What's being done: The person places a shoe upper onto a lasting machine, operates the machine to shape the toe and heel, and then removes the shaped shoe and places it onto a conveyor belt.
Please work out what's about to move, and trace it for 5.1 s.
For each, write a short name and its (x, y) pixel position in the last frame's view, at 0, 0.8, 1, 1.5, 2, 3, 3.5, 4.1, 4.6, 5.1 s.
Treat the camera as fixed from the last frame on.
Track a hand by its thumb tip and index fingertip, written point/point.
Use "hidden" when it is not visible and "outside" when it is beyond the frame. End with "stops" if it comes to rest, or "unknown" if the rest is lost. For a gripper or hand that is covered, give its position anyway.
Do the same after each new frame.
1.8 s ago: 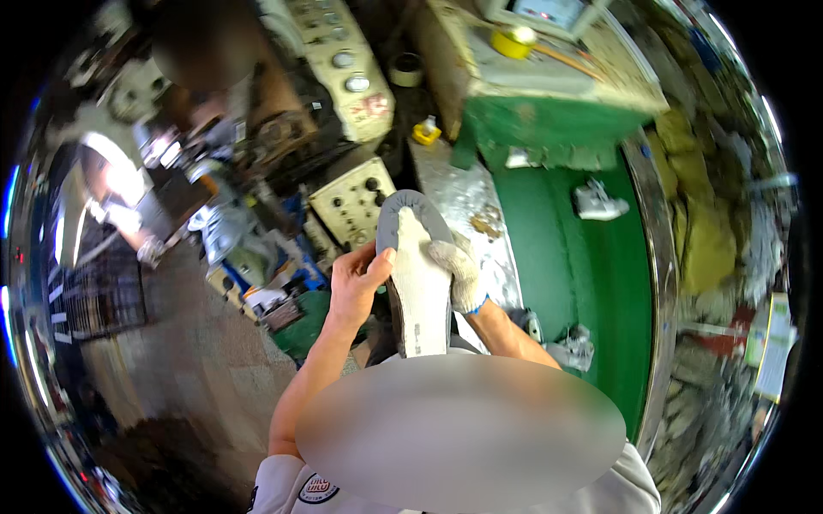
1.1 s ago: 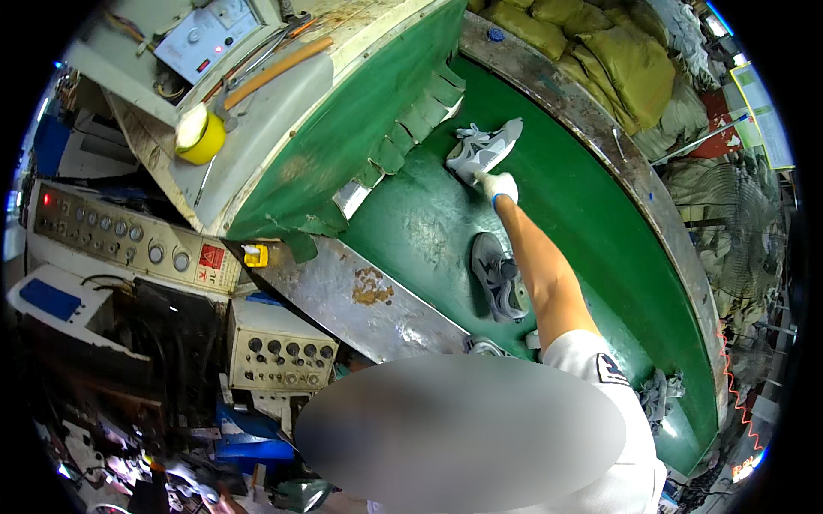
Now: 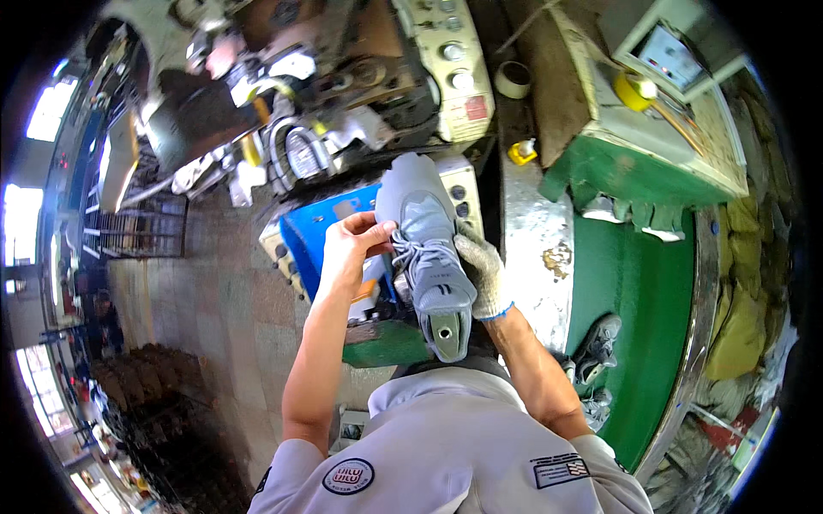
grey sneaker on a last: (377, 276) (377, 276) (377, 276) hidden hidden (292, 334) (546, 342) (657, 436) stops
grey sneaker on a last: (424, 251) (295, 200) (296, 199) (299, 202) (298, 217) (298, 217) (298, 217) (298, 218) (551, 319) (614, 428)
grey sneaker on a last: (566, 367) (566, 367) (566, 367) (566, 367) (566, 367) (566, 367) (566, 367) (556, 367) (599, 417) hidden
left hand: (392, 222)/(389, 217) (297, 207)/(318, 199) (297, 203)/(320, 196) (307, 205)/(326, 191) (369, 295)/(352, 273) (337, 367)/(296, 339) (466, 281)/(458, 259) (285, 215)/(274, 207) (572, 353)/(573, 338) (545, 341)/(542, 330)
right hand: (460, 238)/(440, 221) (336, 182)/(333, 180) (339, 180)/(335, 180) (342, 179)/(339, 195) (469, 219)/(448, 207) (347, 292)/(333, 246) (557, 293)/(539, 279) (550, 384)/(568, 376) (606, 429)/(611, 427) (620, 260)/(611, 272)

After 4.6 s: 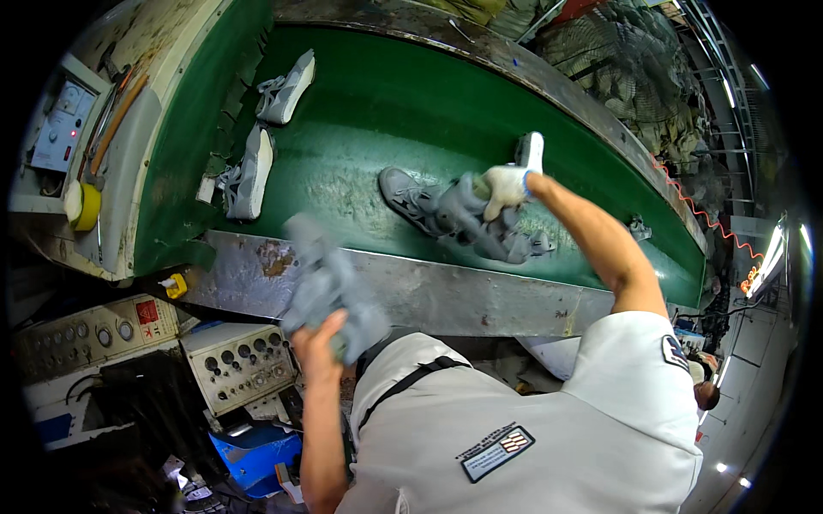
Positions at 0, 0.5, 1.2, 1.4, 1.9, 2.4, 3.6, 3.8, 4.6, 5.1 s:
grey sneaker on a last: (328, 289) (508, 175) (508, 175) hidden hidden hidden hidden hidden hidden hidden
grey sneaker on a last: (248, 173) (248, 173) (237, 390) (245, 457) (224, 492) (225, 484) (228, 498) (230, 504) (230, 499) (230, 497)
grey sneaker on a last: (285, 87) (285, 87) (285, 87) (285, 87) (285, 87) (285, 87) (285, 87) (285, 87) (288, 122) (223, 423)
left hand: (344, 317)/(333, 301) (338, 325)/(331, 316) (207, 451)/(208, 433) (227, 481)/(227, 472) (231, 506)/(224, 502) (234, 493)/(229, 485) (238, 504)/(233, 509) (235, 497)/(231, 510) outside (243, 489)/(235, 499)
right hand: (492, 219)/(495, 203) (286, 166)/(305, 170) (228, 366)/(227, 387) (229, 443)/(231, 445) (207, 490)/(206, 483) (208, 482)/(208, 478) (223, 353)/(230, 345) (306, 195)/(304, 205) (299, 120)/(294, 121) (224, 390)/(218, 374)

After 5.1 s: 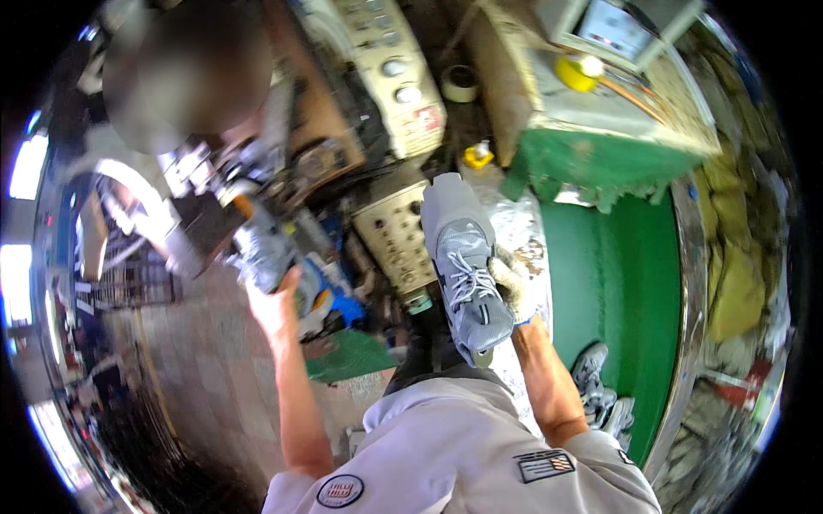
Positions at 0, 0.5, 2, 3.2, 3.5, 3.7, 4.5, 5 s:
grey sneaker on a last: (264, 251) (283, 295) (291, 333) (335, 331) (270, 380) (304, 383) (609, 328) (609, 328)
grey sneaker on a last: (465, 267) (331, 288) (265, 249) (259, 261) (259, 261) (259, 261) (264, 265) (315, 363)
grey sneaker on a last: hidden (577, 203) (577, 203) (577, 203) (577, 203) (577, 203) (581, 209) (552, 228)
left hand: (293, 272)/(269, 260) (254, 315)/(245, 272) (255, 250)/(282, 239) (340, 341)/(340, 327) (261, 403)/(268, 373) (285, 368)/(289, 360) (261, 273)/(245, 265) (253, 332)/(249, 332)
right hand: (494, 263)/(472, 242) (358, 263)/(349, 246) (293, 232)/(300, 239) (381, 266)/(387, 251) (327, 331)/(323, 300) (312, 323)/(285, 317) (574, 213)/(576, 227) (558, 257)/(540, 234)

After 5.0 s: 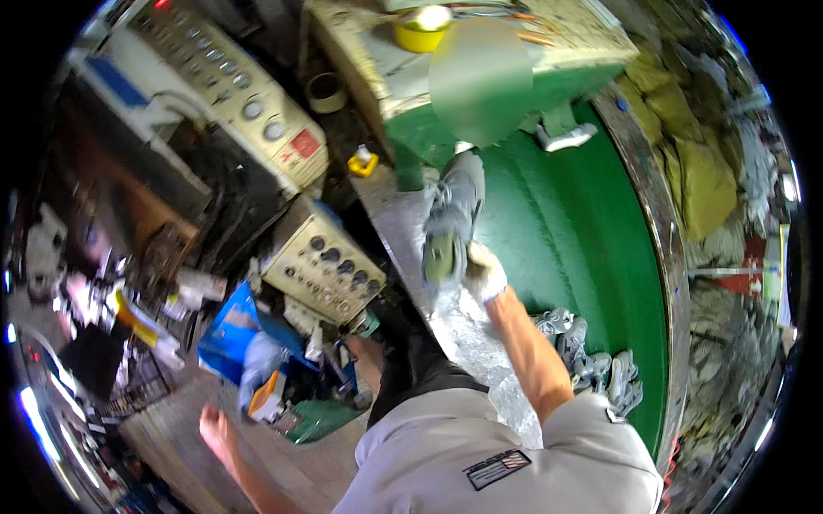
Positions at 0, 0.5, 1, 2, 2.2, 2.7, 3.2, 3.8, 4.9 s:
grey sneaker on a last: (453, 221) (221, 375) (172, 356) (170, 367) (169, 368) (166, 368) (160, 375) (160, 372) (165, 369)
left hand: (220, 412)/(218, 412) (218, 346)/(216, 337) (189, 343)/(192, 329) (199, 345)/(213, 334) (201, 349)/(210, 335) (195, 347)/(214, 336) (196, 349)/(214, 336) (193, 347)/(210, 338) (202, 344)/(215, 326)
right hand: (474, 247)/(451, 225) (247, 334)/(242, 321) (191, 314)/(190, 309) (207, 329)/(203, 317) (200, 325)/(201, 313) (201, 320)/(203, 317) (198, 317)/(200, 315) (202, 314)/(204, 315) (204, 315)/(211, 321)

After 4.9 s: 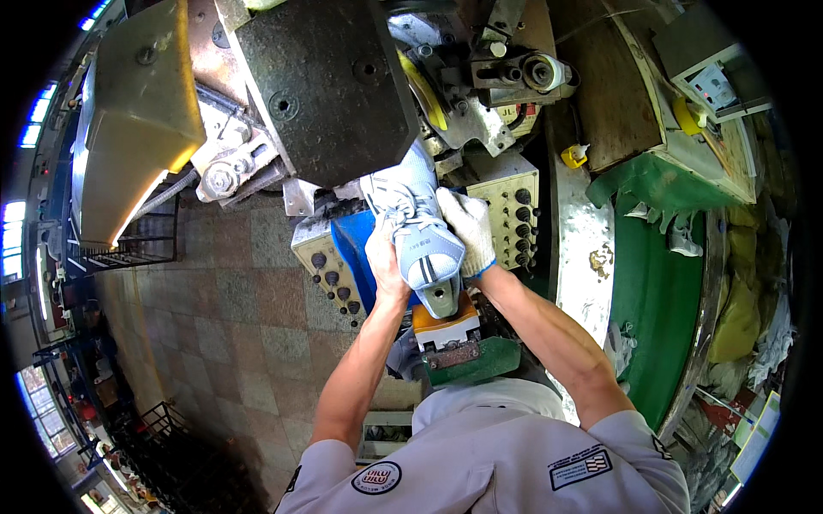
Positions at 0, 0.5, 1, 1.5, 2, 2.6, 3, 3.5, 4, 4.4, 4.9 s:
grey sneaker on a last: (403, 355) (411, 349) (394, 349) (601, 345) (634, 317) (649, 313) stops
grey sneaker on a last: (418, 231) (444, 274) (444, 274) (444, 274) (346, 243) (299, 229) (386, 296) (386, 296) (386, 296) hidden hidden
left hand: (386, 224)/(407, 212) (428, 301)/(424, 288) (405, 356)/(388, 336) (567, 364)/(544, 313) (581, 273)/(579, 239) (337, 281)/(324, 263) (399, 283)/(385, 273) (444, 238)/(441, 234) (352, 202)/(339, 184) (360, 214)/(400, 206) (366, 215)/(402, 207)
right hand: (437, 192)/(424, 203) (535, 223)/(514, 213) (558, 280)/(547, 256) (647, 326)/(610, 272) (659, 293)/(648, 287) (627, 210)/(630, 220) (628, 281)/(611, 261) (535, 269)/(507, 247) (445, 195)/(428, 177) (423, 205)/(422, 183) (429, 198)/(417, 203)

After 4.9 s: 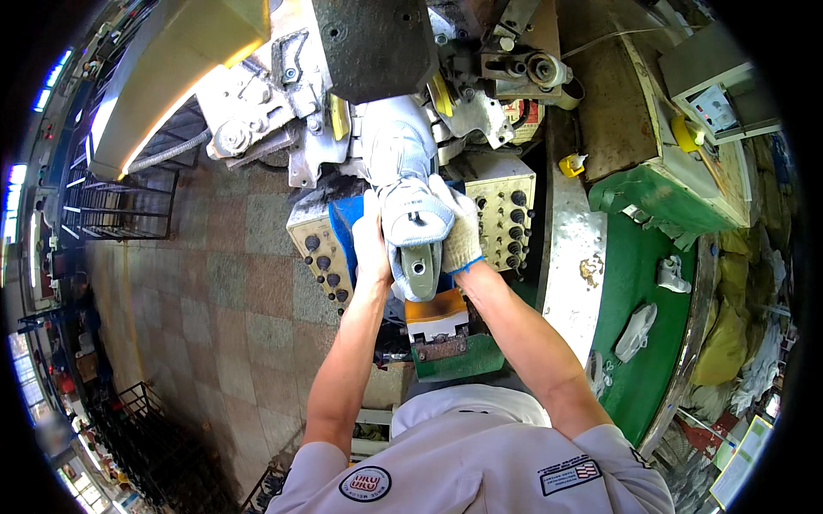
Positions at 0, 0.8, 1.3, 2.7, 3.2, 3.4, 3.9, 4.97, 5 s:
grey sneaker on a last: hidden (390, 282) (397, 301) (635, 347) stops
grey sneaker on a last: (671, 274) (671, 274) (671, 274) (671, 274) (668, 290) (648, 286) (522, 264) (410, 196) (410, 198)
left hand: (366, 196)/(402, 193) (397, 304)/(369, 299) (398, 312)/(372, 311) (543, 308)/(536, 302) (546, 313)/(540, 306) (582, 271)/(575, 261) (469, 222)/(463, 222) (371, 194)/(400, 192) (371, 194)/(400, 193)
right hand: (430, 184)/(417, 189) (563, 263)/(552, 254) (554, 274)/(544, 259) (658, 289)/(652, 300) (670, 292)/(664, 288) (650, 297)/(643, 283) (548, 250)/(531, 224) (430, 186)/(425, 180) (428, 188)/(424, 182)

